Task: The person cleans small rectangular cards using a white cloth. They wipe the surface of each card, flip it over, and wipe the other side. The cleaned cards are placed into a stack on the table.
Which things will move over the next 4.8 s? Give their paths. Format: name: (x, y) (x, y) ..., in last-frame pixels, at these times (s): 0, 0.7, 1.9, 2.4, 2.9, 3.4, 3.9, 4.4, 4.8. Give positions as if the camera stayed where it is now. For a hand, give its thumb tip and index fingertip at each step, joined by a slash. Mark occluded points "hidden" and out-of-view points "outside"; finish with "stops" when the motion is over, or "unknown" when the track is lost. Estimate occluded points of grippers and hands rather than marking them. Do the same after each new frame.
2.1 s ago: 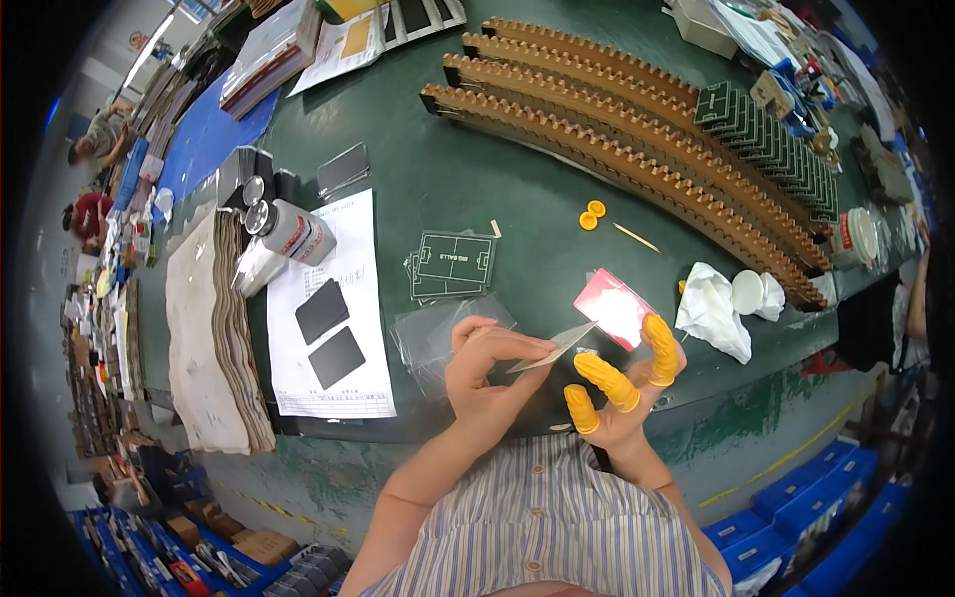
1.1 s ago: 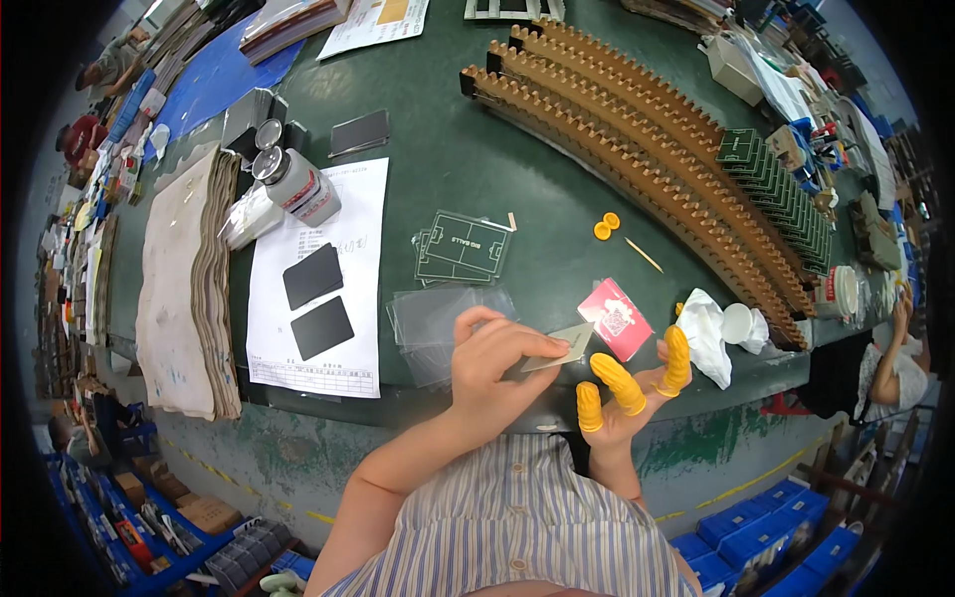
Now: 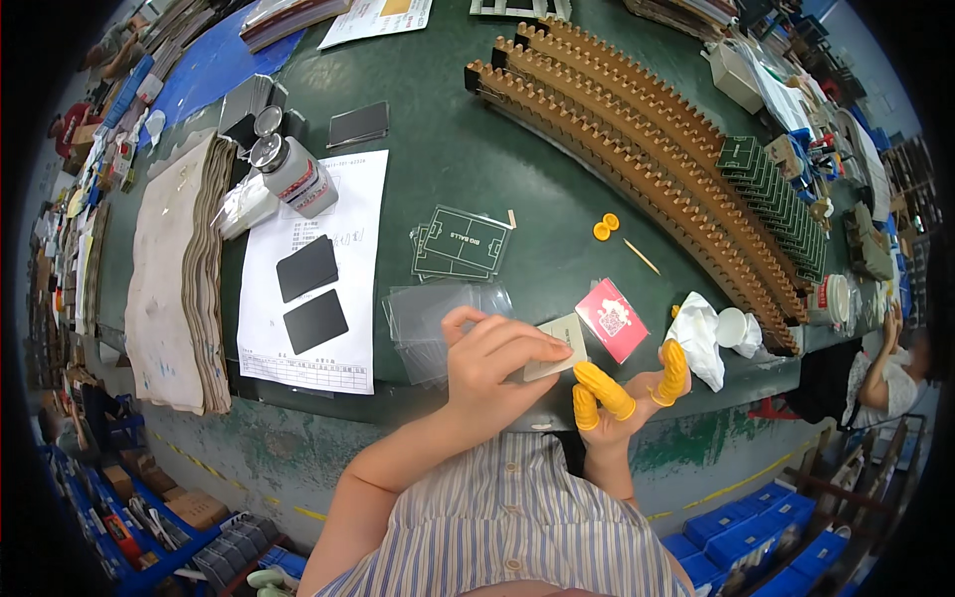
green and cream soccer-pitch card: (552, 346) (549, 355) (574, 410) (572, 414) (561, 411) (562, 411) (564, 409) (559, 406) (562, 400)
left hand: (553, 365)/(560, 356) (566, 371)/(566, 340) (575, 415)/(593, 384) (562, 415)/(578, 394) (553, 412)/(544, 388) (553, 412)/(537, 390) (554, 412)/(534, 391) (544, 410)/(549, 398) (557, 405)/(567, 389)
right hand: (568, 385)/(579, 367) (596, 384)/(669, 340) (589, 443)/(636, 423) (586, 441)/(607, 421) (580, 455)/(598, 428) (579, 456)/(595, 425) (580, 451)/(595, 424) (571, 431)/(618, 411) (596, 436)/(648, 407)

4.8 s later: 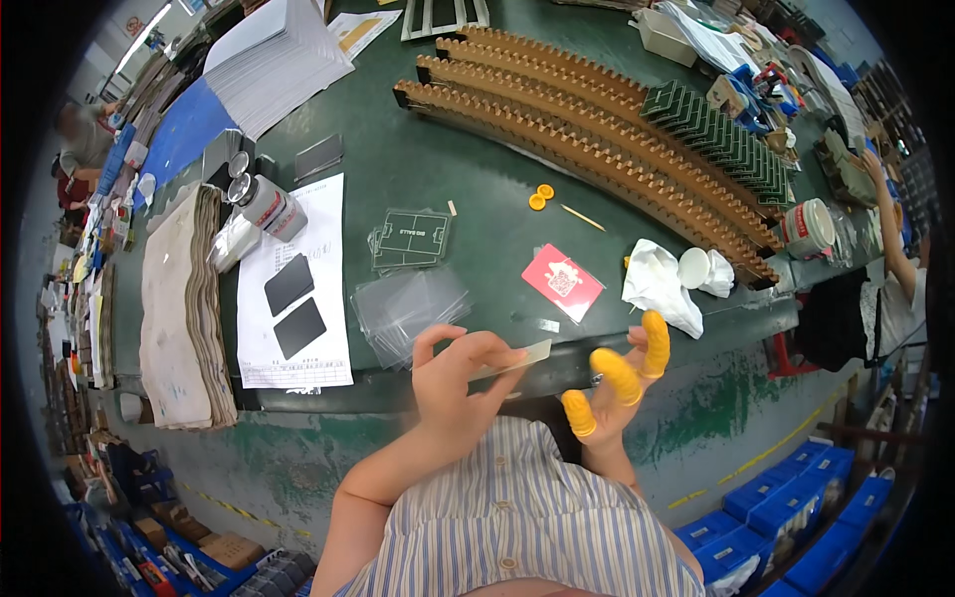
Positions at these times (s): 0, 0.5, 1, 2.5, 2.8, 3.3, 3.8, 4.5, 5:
green and cream soccer-pitch card: (510, 358) (583, 314) (640, 296) (501, 369) (540, 415) (509, 422) (389, 421) (332, 409) (345, 362)
white cloth: (660, 285) (660, 285) (660, 285) (729, 283) (683, 318) (552, 347) (488, 352) (379, 359) (298, 167)
left hand: (513, 367)/(507, 343) (582, 322)/(585, 285) (642, 280)/(624, 233) (494, 351)/(492, 313) (538, 400)/(558, 337) (508, 402)/(537, 355) (384, 404)/(383, 367) (320, 390)/(322, 350) (341, 350)/(348, 317)
right hand: (555, 391)/(595, 351) (647, 346)/(684, 299) (665, 308)/(678, 286) (757, 279)/(757, 256) (708, 316)/(703, 286) (594, 335)/(578, 317) (473, 327)/(460, 333) (389, 336)/(383, 323) (320, 181)/(303, 165)

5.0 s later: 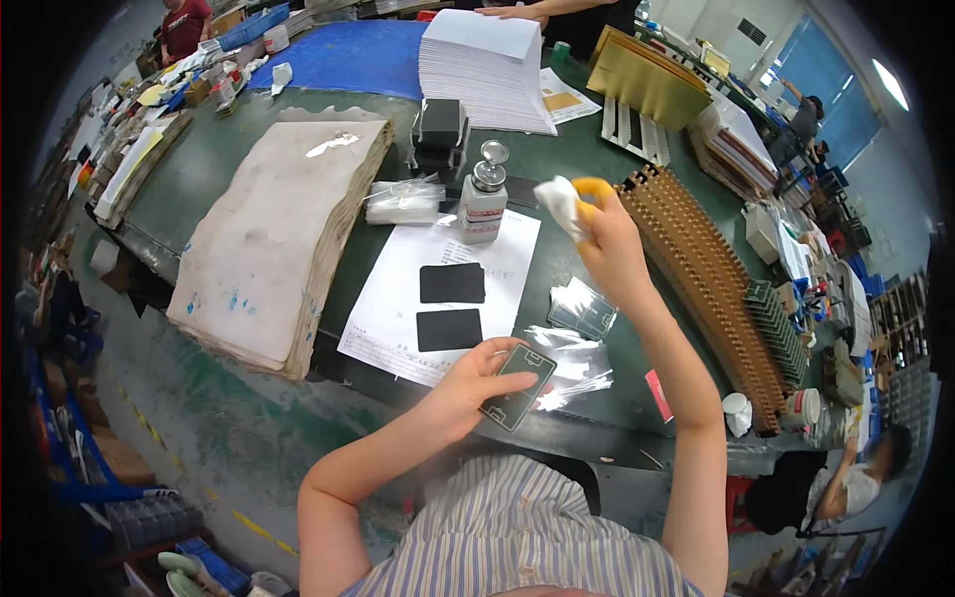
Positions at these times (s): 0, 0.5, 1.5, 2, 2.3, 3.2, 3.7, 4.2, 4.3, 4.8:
green and cream soccer-pitch card: (516, 387) (492, 377) (536, 381) (590, 404) (593, 409) (604, 385) (604, 384) (576, 403) (566, 406) (450, 410)
white cloth: (561, 204) (503, 176) (648, 342) (634, 402) (633, 409) (601, 456) (672, 398) (641, 385) (640, 371) (542, 174)
left hand: (533, 376)/(531, 349) (508, 371)/(504, 350) (546, 370)/(537, 345) (603, 395)/(592, 365) (607, 400)/(596, 369) (616, 374)/(604, 343) (609, 377)/(600, 344) (582, 411)/(580, 385) (567, 412)/(566, 384) (454, 412)/(447, 388)
right hand: (572, 230)/(568, 207) (530, 193)/(521, 185) (644, 356)/(633, 334) (632, 411)/(631, 398) (632, 416)/(632, 402) (611, 462)/(608, 456) (651, 417)/(653, 382) (597, 414)/(619, 373) (609, 395)/(624, 353) (522, 183)/(532, 168)

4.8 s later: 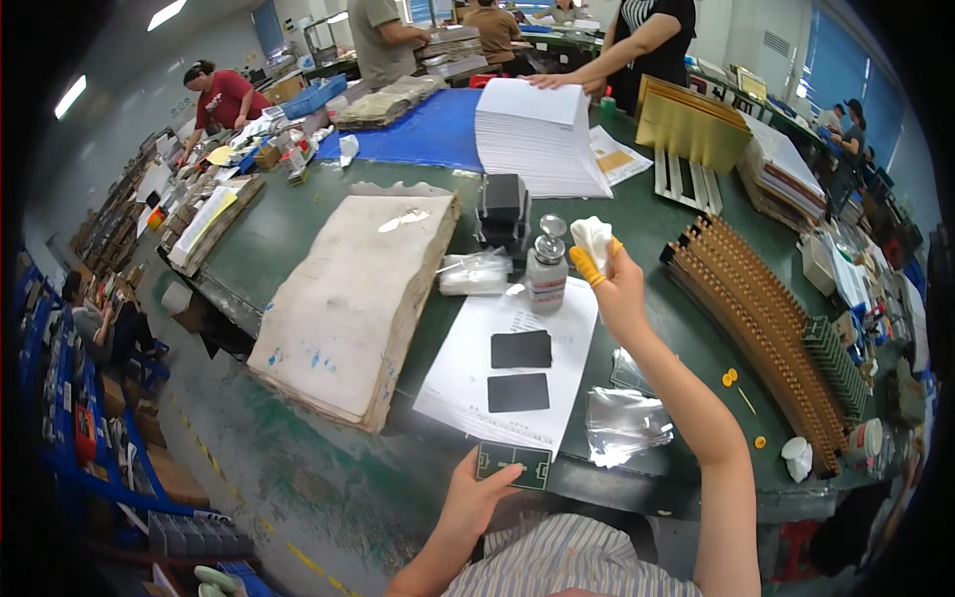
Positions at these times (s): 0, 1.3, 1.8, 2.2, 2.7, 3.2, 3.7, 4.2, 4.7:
green and cream soccer-pitch card: (513, 466) (499, 453) (523, 447) (537, 440) (566, 448) (620, 459) (636, 456) stops
white cloth: (592, 243) (628, 264) (568, 239) (551, 246) (598, 272) (710, 466) (685, 486) (694, 490) (673, 510)
left hand: (517, 468)/(511, 446) (503, 458)/(502, 434) (527, 451)/(518, 426) (546, 445)/(532, 419) (576, 459)/(565, 432) (628, 470)/(617, 447) (644, 463)/(630, 443) (649, 455)/(628, 440) (648, 455)/(622, 443)
right hand: (575, 254)/(584, 237) (641, 226)/(638, 215) (586, 255)/(580, 248) (576, 254)/(566, 251) (612, 294)/(604, 282) (698, 465)/(712, 443) (676, 490)/(691, 467) (686, 492)/(696, 471) (664, 514)/(680, 491)

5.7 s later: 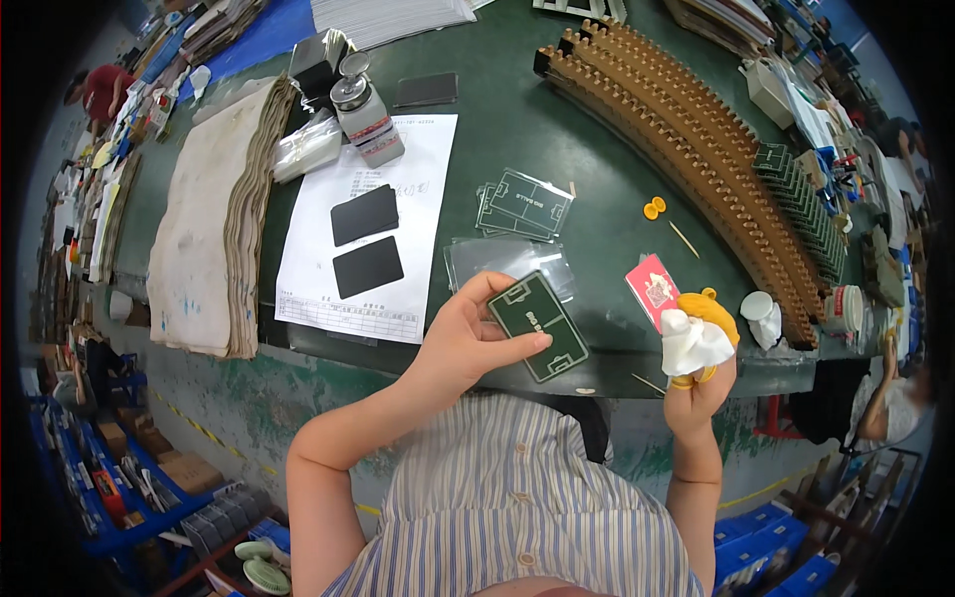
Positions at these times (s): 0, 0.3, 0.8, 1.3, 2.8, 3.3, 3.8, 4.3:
green and cream soccer-pitch card: (537, 327) (552, 345) (549, 361) (557, 375) (563, 338) (560, 352) (561, 343) (557, 344)
white cloth: (691, 343) (671, 349) (605, 366) (613, 374) (646, 373) (629, 324) (628, 321) (638, 330)
left hand: (544, 337)/(528, 299) (549, 352)/(541, 318) (552, 365)/(554, 336) (560, 380)/(565, 355) (562, 343)/(565, 314) (565, 349)/(578, 289) (556, 314)/(566, 276) (553, 364)/(565, 287)
right hand: (667, 348)/(676, 325) (658, 354)/(666, 322) (610, 370)/(619, 339) (625, 380)/(626, 354) (635, 370)/(644, 348) (593, 360)/(628, 288) (596, 348)/(629, 285) (709, 354)/(625, 298)

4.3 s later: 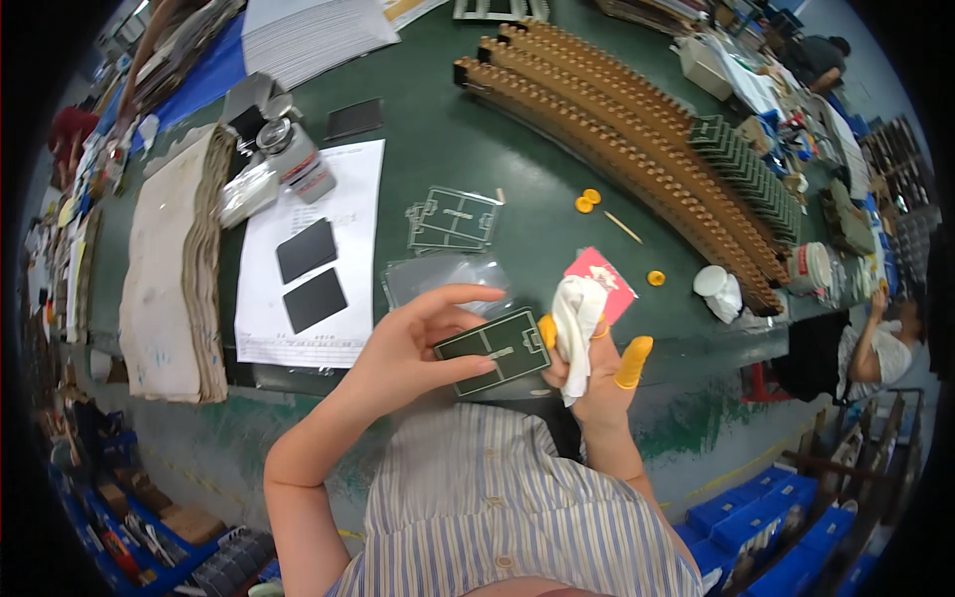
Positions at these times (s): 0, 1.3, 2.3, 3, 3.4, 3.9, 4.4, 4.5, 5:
green and cream soccer-pitch card: (492, 352) (494, 326) (512, 339) (496, 367) (497, 375) (491, 363) (488, 358) (483, 358) (495, 366)
white cloth: (577, 325) (607, 315) (588, 305) (610, 329) (572, 360) (619, 337) (604, 314) (611, 308) (557, 334)
left hand: (491, 372)/(493, 295) (484, 329)/(491, 272) (436, 327)/(461, 292) (493, 364)/(482, 349) (502, 372)/(492, 362) (490, 355)/(471, 351) (489, 353)/(469, 321) (487, 354)/(467, 315) (501, 369)/(485, 312)
right hand: (656, 339)/(562, 295) (601, 353)/(599, 296) (544, 341)/(580, 276) (580, 344)/(582, 311) (562, 353)/(574, 317) (602, 339)/(607, 317) (606, 332)/(587, 303) (597, 335)/(587, 309) (563, 339)/(548, 313)

